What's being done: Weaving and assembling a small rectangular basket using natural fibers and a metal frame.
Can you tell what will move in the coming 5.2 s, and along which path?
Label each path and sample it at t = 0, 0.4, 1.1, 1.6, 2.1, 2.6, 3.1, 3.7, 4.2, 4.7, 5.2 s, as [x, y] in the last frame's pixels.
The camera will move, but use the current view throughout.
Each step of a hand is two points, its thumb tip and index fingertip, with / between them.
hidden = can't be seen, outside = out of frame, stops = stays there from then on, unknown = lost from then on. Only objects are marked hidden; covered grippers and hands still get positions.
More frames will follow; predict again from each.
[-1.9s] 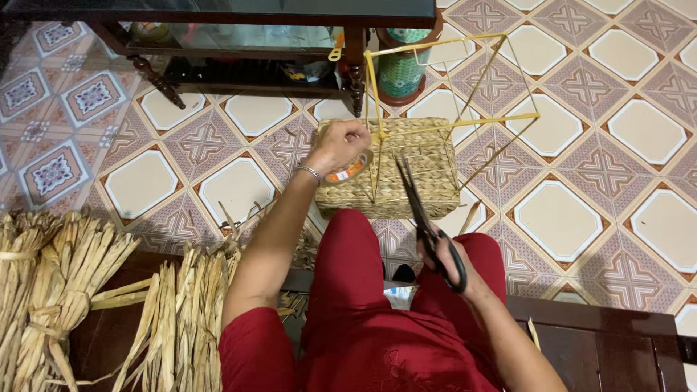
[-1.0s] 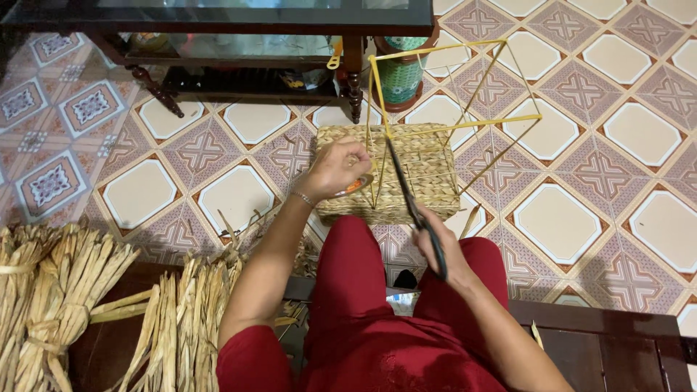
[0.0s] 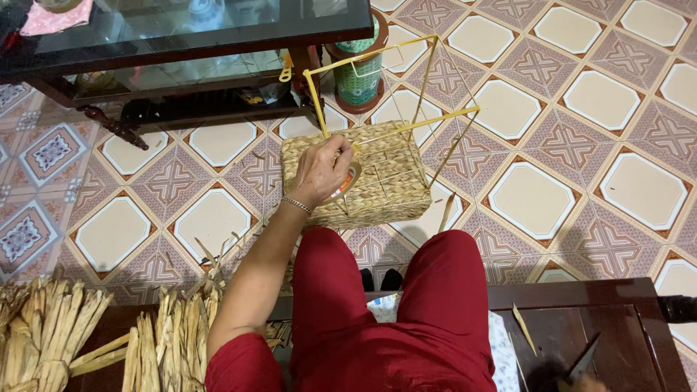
roll of yellow tape: [341, 179] [332, 192] [286, 168] [321, 219] [316, 230] [357, 207] [384, 197] [397, 168] [347, 176] [303, 176] [298, 181]
yellow rectangular wire frame: [390, 114] [387, 124] [362, 139] [378, 114] [360, 117] [360, 117] [360, 117] [363, 114] [369, 120] [362, 117] [361, 119]
left hand: [350, 150]/[346, 150] [343, 165]/[341, 165] [292, 145]/[289, 144] [328, 194]/[323, 202] [328, 206]/[330, 205] [366, 202]/[365, 200] [394, 206]/[391, 181] [409, 168]/[408, 159] [369, 169]/[371, 163] [332, 164]/[298, 175] [333, 164]/[296, 164]

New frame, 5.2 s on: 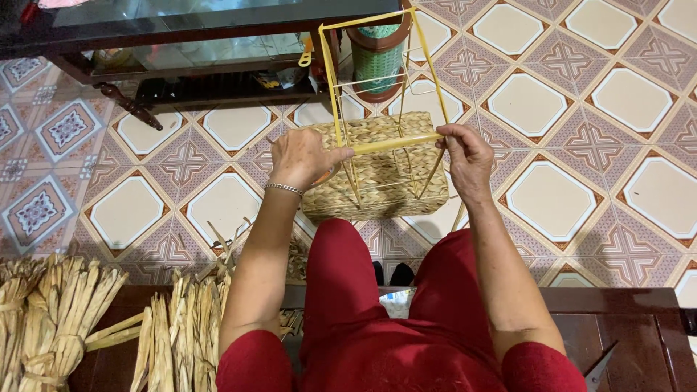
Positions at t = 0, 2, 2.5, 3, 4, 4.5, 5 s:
black-handled scissors: [594, 376] [594, 376] [594, 376] [525, 328] [360, 212] [424, 254] [561, 372]
roll of yellow tape: [318, 172] hidden [336, 177] [327, 178] [333, 173] [327, 199] [349, 167]
yellow rectangular wire frame: [384, 111] [396, 113] [395, 112] [390, 115] [393, 109] [396, 100] [389, 101]
left hand: [353, 156]/[317, 155] [358, 153]/[355, 155] [348, 154]/[349, 146] [340, 158]/[339, 157] [341, 156]/[340, 157] [342, 182]/[336, 182] [352, 156]/[351, 157]

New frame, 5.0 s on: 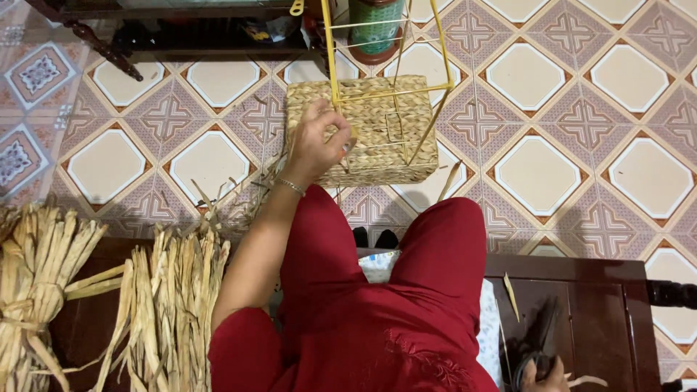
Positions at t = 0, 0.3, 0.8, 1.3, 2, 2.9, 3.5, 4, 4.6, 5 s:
black-handled scissors: [539, 346] [536, 345] [562, 332] stops
roll of yellow tape: [342, 142] [344, 122] [348, 88] [320, 60] [342, 182] [405, 218] [403, 188] [370, 187] [333, 191] [310, 194]
yellow rectangular wire frame: [387, 71] [380, 69] [384, 83] [366, 92] [376, 99] [389, 101] [389, 95] [384, 97] stops
left hand: [346, 130]/[344, 131] [347, 120]/[347, 124] [349, 51]/[350, 50] [298, 18]/[302, 22] [339, 153]/[342, 156] [415, 228]/[411, 202] [413, 181]/[411, 189] [382, 179]/[384, 178] [359, 175]/[343, 176] [358, 181]/[362, 176]
right hand: [528, 357]/[558, 356] [524, 355]/[551, 354] [411, 197]/[432, 169] [424, 185]/[415, 191] [434, 127]/[426, 129] [436, 202]/[440, 203] [450, 156]/[453, 160] [447, 155]/[459, 149] [444, 153]/[447, 149] [442, 160]/[437, 156]

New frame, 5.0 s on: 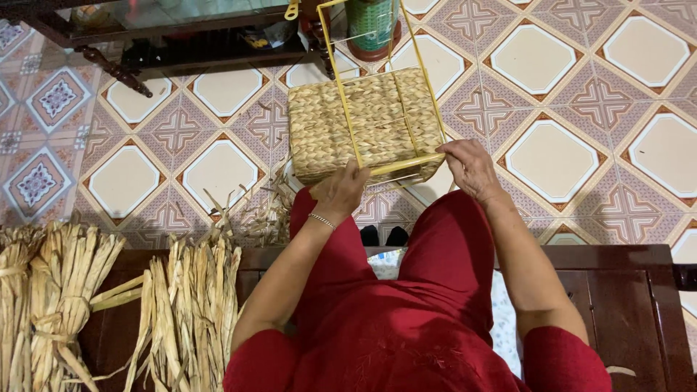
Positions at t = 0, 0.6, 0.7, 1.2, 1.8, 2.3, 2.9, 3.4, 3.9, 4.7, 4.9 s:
black-handled scissors: [572, 329] [572, 329] [572, 329] [572, 329] [572, 329] [567, 379] [553, 371] [558, 357] [434, 279] [399, 224] [458, 258]
roll of yellow tape: [316, 192] [320, 187] [322, 186] [324, 181] hidden hidden [358, 192] [361, 190] [362, 189] [362, 193] [353, 204]
yellow rectangular wire frame: [381, 93] [382, 93] [382, 92] [385, 87] [395, 94] [393, 90] [396, 95] stops
left hand: [363, 177]/[367, 172] [368, 173]/[369, 172] [367, 171]/[368, 174] [375, 170]/[365, 174] [387, 165]/[381, 165] [394, 168]/[385, 160] [380, 169]/[371, 164] [374, 171]/[371, 168] [374, 170]/[373, 171] [373, 173]/[371, 172] [369, 179]/[369, 180]
right hand: [448, 153]/[443, 148] [440, 156]/[442, 152] [442, 154]/[438, 149] [452, 145]/[454, 143] [551, 326]/[567, 321] [537, 355]/[561, 353] [534, 360]/[557, 356] [558, 365]/[590, 363] [467, 257]/[446, 246] [413, 226]/[412, 227] [457, 256]/[464, 227]

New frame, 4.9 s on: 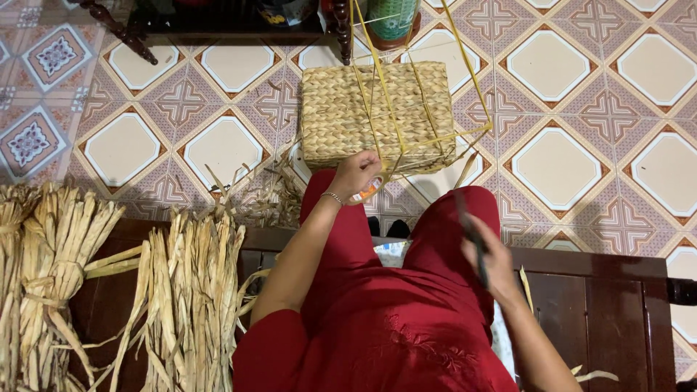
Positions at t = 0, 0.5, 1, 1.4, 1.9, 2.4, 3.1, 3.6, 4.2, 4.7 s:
black-handled scissors: [474, 240] [535, 337] [555, 289] [555, 289] hidden hidden hidden hidden hidden hidden
roll of yellow tape: [363, 188] [375, 177] [377, 165] [377, 144] [341, 132] [354, 87] [343, 94] [336, 99] [337, 107] [357, 106]
left hand: [380, 164]/[379, 166] [381, 157]/[382, 156] [387, 151]/[388, 150] [383, 141]/[384, 138] [355, 132]/[362, 128] [377, 70]/[359, 74] [383, 73]/[374, 73] [385, 82]/[379, 82] [389, 91]/[379, 78] [351, 103]/[354, 105]
right hand: [463, 244]/[471, 217] [530, 347]/[560, 342] [470, 209]/[475, 196] [397, 136]/[403, 130] [415, 91]/[421, 95] [462, 45]/[466, 47] [460, 56]/[466, 57] [449, 59]/[449, 59] [442, 69]/[445, 73] [378, 93]/[381, 93]

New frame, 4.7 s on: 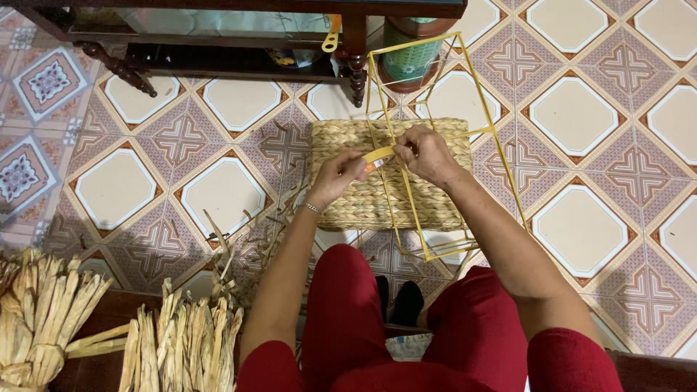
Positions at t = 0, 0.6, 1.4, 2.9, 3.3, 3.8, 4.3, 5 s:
roll of yellow tape: [372, 162] [374, 168] [434, 170] [316, 164] [315, 169] [310, 166] [353, 161] [438, 151]
yellow rectangular wire frame: [441, 147] [449, 147] [412, 170] [416, 169] [415, 172] [419, 174] [421, 176] [413, 162]
left hand: [366, 163]/[368, 159] [379, 167]/[371, 182] [427, 164]/[432, 163] [367, 167]/[359, 161] [359, 165]/[358, 159] [350, 170]/[342, 141] [350, 172]/[346, 172] [427, 141]/[434, 153]
right hand: [397, 150]/[400, 148] [410, 140]/[410, 146] [468, 167]/[472, 171] [460, 171]/[469, 171] [455, 169]/[454, 162] [364, 170]/[365, 166] [354, 170]/[369, 170] [461, 154]/[459, 156]

